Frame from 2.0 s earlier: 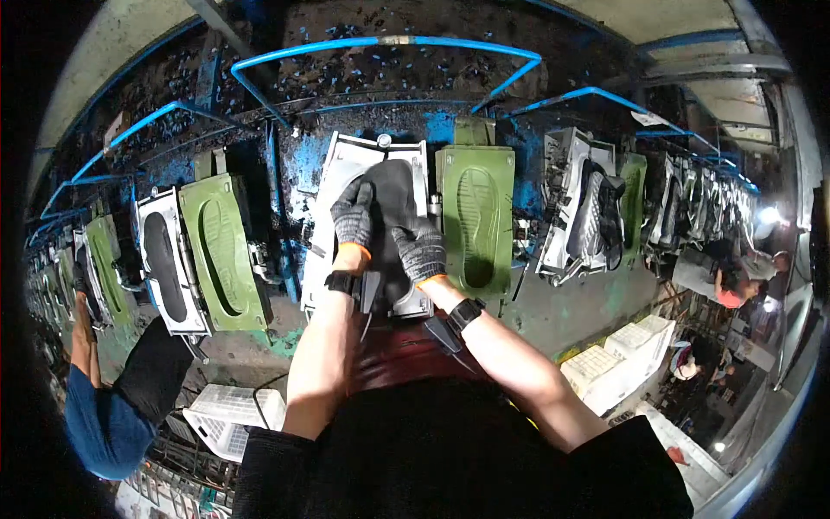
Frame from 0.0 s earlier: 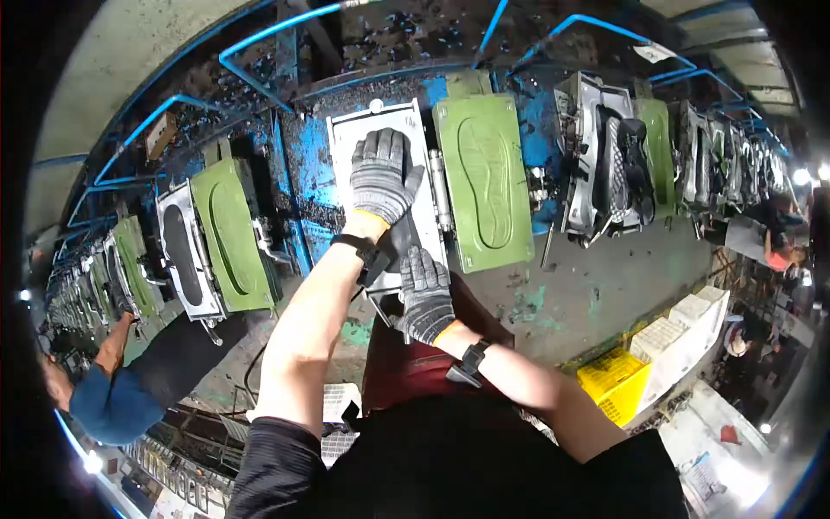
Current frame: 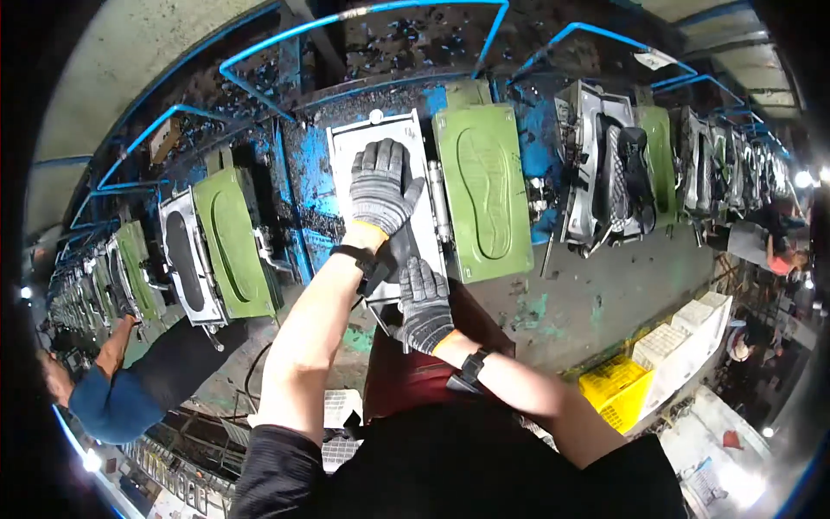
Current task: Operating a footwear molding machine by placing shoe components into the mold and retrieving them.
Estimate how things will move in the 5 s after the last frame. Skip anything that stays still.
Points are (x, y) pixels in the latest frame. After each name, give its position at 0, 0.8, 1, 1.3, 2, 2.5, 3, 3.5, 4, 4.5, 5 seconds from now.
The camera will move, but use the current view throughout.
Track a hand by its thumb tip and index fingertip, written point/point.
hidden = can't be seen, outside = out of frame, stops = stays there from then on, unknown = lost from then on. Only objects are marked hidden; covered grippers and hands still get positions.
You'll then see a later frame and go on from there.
black shoe upper: (635, 175) (635, 175) (635, 175) (635, 175) (635, 175) (640, 182) (658, 158) (609, 182) (622, 173) (627, 161) (633, 168)
left hand: (419, 181)/(399, 143) (423, 202)/(398, 160) (434, 197)/(402, 149) (373, 141)/(351, 127) (463, 250)/(457, 240) (645, 242)/(645, 232) (625, 165)/(598, 153) (587, 181)/(576, 175) (595, 148)/(583, 140) (599, 186)/(588, 175) (568, 262)/(541, 212)
right hand: (395, 324)/(406, 266) (399, 338)/(407, 298) (395, 344)/(411, 325) (421, 319)/(407, 306) (513, 291)/(513, 277) (639, 217)/(644, 206) (662, 170)/(661, 179) (604, 239)/(599, 231) (621, 169)/(620, 170) (617, 167)/(608, 155) (607, 172)/(594, 158)

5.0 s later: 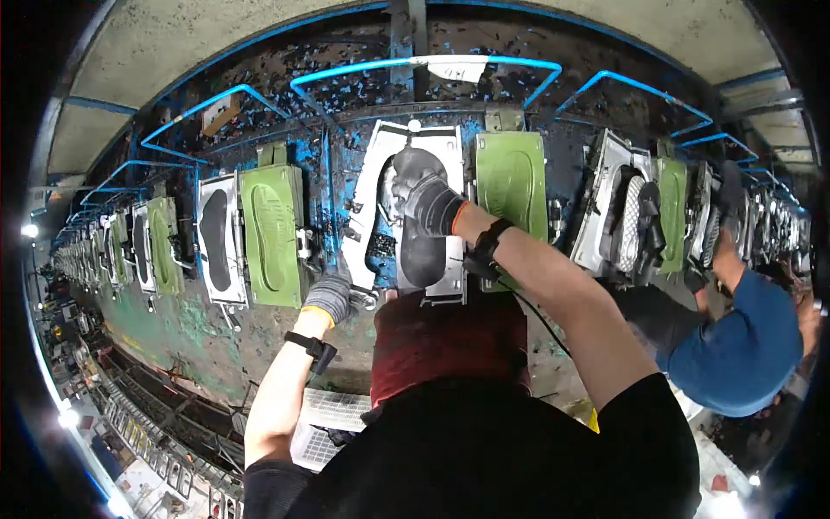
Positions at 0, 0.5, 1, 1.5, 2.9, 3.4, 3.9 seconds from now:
left hand: (361, 312)/(333, 264) (390, 263)/(381, 246) (421, 209)/(416, 177) (428, 197)/(420, 166) (439, 212)/(416, 174) (429, 193)/(410, 162) (363, 244)/(354, 242)
right hand: (402, 223)/(389, 209) (418, 280)/(413, 253) (411, 265)/(402, 252) (401, 314)/(411, 271) (405, 335)/(405, 282) (424, 324)/(420, 313) (432, 322)/(440, 314)

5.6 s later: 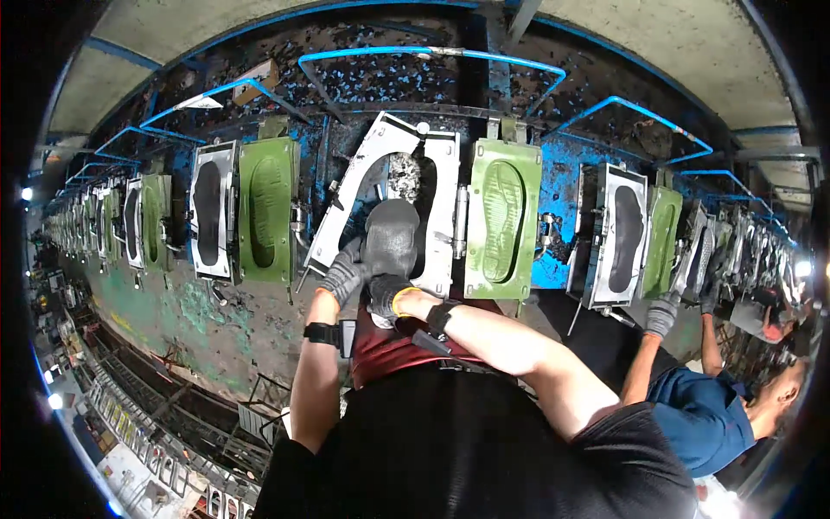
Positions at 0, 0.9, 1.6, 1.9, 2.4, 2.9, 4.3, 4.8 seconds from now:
black shoe upper: (392, 243) (396, 219) stops
silver hinged mold frame: (389, 208) (389, 208) (396, 223) (394, 223) (402, 224) stops
left hand: (359, 274)/(354, 252) (383, 235)/(370, 220) (377, 322)/(346, 272) (379, 287)/(379, 254) (409, 196)/(401, 170) (426, 191)/(419, 163) (437, 228)/(421, 179) (361, 224)/(354, 206)
right hand: (371, 316)/(374, 305) (395, 226)/(399, 210) (392, 237)/(376, 212) (394, 292)/(390, 245) (377, 300)/(389, 259) (382, 330)/(390, 270) (393, 336)/(396, 320) (396, 343)/(410, 319)

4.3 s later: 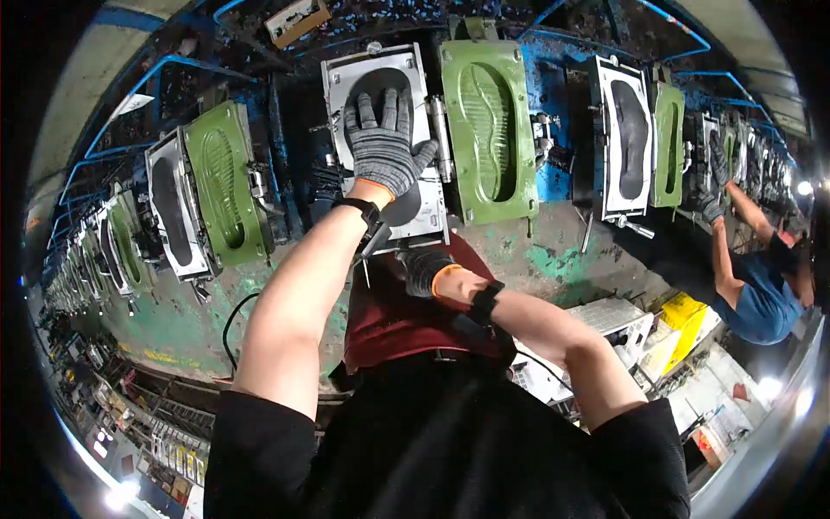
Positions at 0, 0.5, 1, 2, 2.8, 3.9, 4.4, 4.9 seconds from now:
left hand: (430, 146)/(404, 93) (350, 163)/(340, 146) (384, 202)/(359, 193) (673, 339)/(666, 337) (746, 260)/(743, 260) (787, 209)/(788, 199) (784, 191)/(781, 183) (781, 190)/(777, 188)
right hand: (401, 277)/(402, 258) (405, 283)/(416, 255) (431, 282)/(425, 265) (613, 379)/(610, 381) (739, 316)/(736, 315) (783, 198)/(782, 196) (793, 184)/(791, 186) (783, 196)/(781, 196)

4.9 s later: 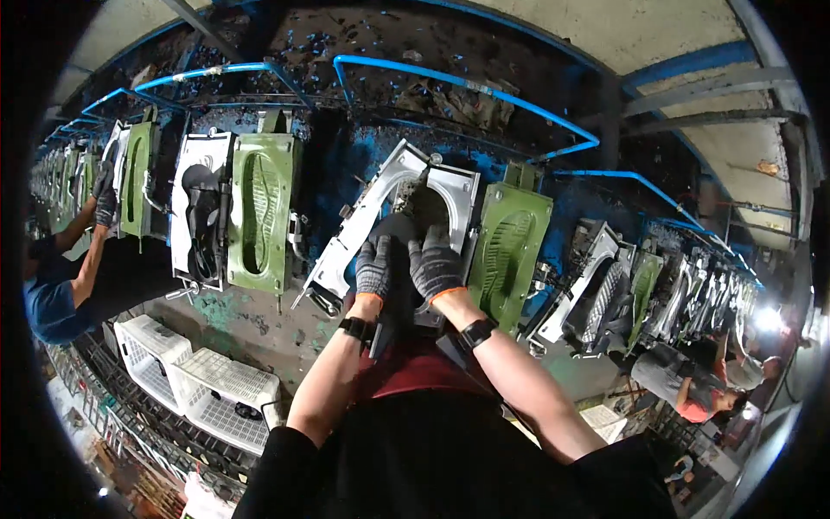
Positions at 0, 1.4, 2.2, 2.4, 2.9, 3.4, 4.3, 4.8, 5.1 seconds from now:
black shoe upper: (399, 266) (413, 253) (425, 251) stops
black shoe upper: (622, 305) (622, 305) (622, 305) (622, 305) (622, 305) (622, 305) (612, 310) (653, 280) (584, 306)
silver hinged mold frame: (393, 234) (400, 237) (422, 248) stops
quilted silver shoe last: (603, 301) (603, 301) (603, 301) (603, 301) (603, 301) (603, 301) (603, 301) (568, 299) hidden
left hand: (386, 244)/(376, 238) (345, 331)/(326, 268) (441, 231)/(440, 199) (450, 250)/(443, 204) (459, 236)/(447, 197) (345, 244)/(345, 238) (605, 348)/(609, 331) (580, 305)/(571, 282) (551, 358)/(559, 336)
right hand: (407, 265)/(416, 269) (407, 241)/(400, 225) (375, 340)/(405, 293) (378, 337)/(404, 298) (395, 347)/(399, 340) (403, 348)/(390, 334) (592, 346)/(603, 337) (645, 309)/(639, 313) (578, 299)/(586, 301)

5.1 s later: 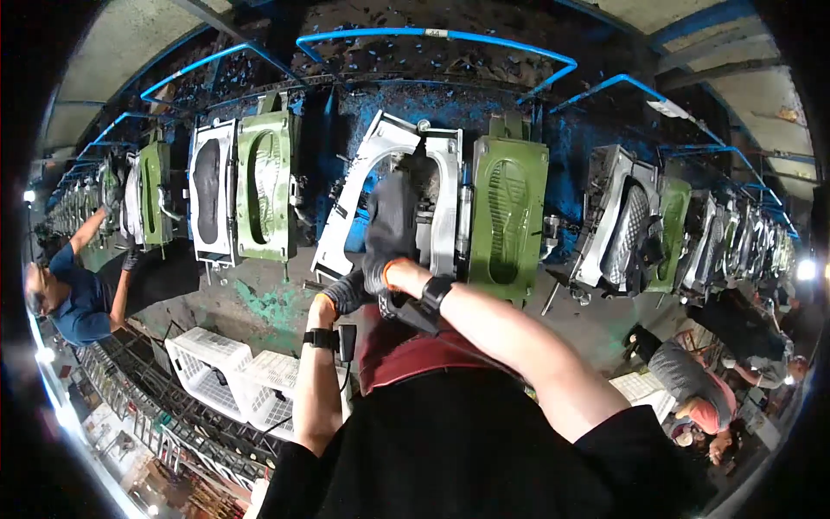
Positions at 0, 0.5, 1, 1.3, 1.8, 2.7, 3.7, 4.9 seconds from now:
black shoe upper: (392, 227) (389, 251) (405, 212) (409, 225) (402, 227) stops
silver hinged mold frame: (392, 205) (392, 205) (392, 205) (389, 212) (410, 222) (398, 221) stops
left hand: (377, 299)/(385, 271) (372, 228)/(377, 228) (393, 242)/(388, 237) (354, 276)/(329, 230) (388, 301)/(363, 268) (431, 200)/(424, 165) (339, 167)/(340, 166) (607, 291)/(624, 278)
right hand: (392, 221)/(401, 221) (396, 250)/(412, 249) (417, 239)/(420, 227) (385, 225)/(381, 216) (392, 257)/(393, 216) (403, 315)/(409, 284) (419, 334)/(413, 310) (635, 294)/(637, 290)

